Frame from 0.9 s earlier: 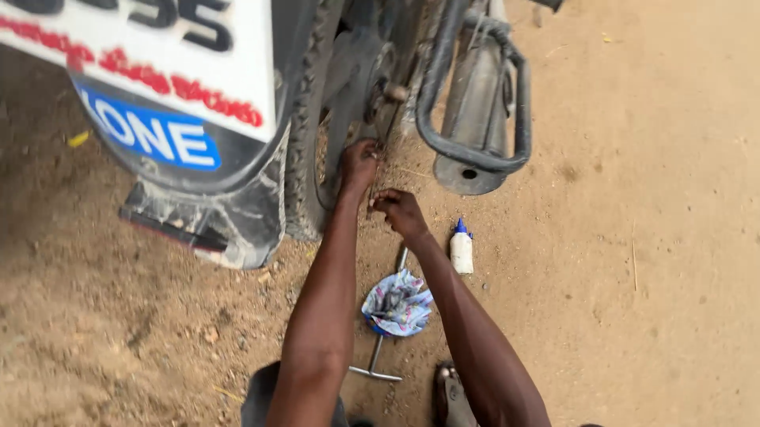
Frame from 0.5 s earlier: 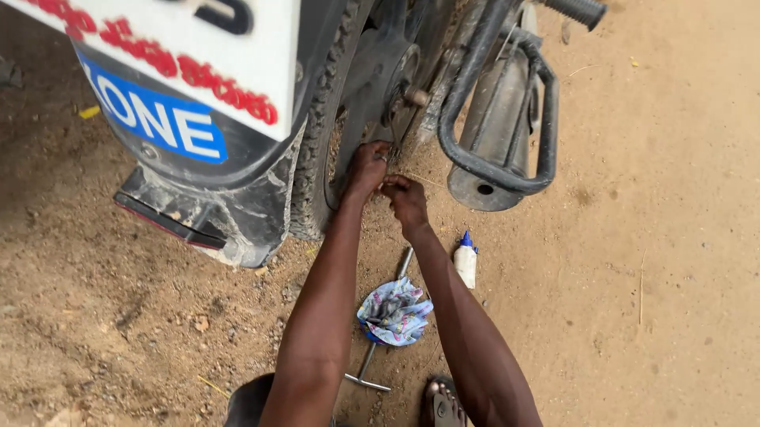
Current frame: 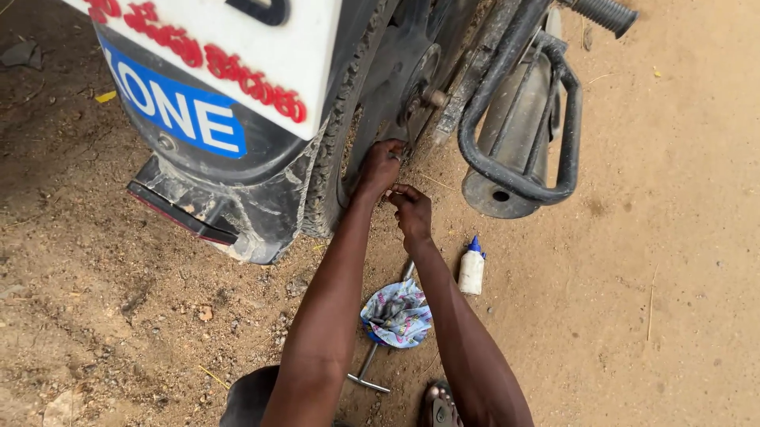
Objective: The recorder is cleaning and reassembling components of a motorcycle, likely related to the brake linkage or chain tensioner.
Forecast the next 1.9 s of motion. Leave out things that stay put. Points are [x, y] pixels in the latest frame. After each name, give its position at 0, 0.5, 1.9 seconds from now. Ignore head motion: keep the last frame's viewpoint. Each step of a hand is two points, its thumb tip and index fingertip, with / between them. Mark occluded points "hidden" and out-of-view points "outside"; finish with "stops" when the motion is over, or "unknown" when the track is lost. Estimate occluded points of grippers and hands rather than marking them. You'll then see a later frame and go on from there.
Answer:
thin metal brake rod: [398, 176] [408, 166] [416, 151]
left hand: [391, 163]/[404, 145] [392, 166]/[407, 145] [399, 172]/[403, 161]
right hand: [391, 197]/[390, 189] [397, 187]/[395, 178] [421, 153]/[418, 150]

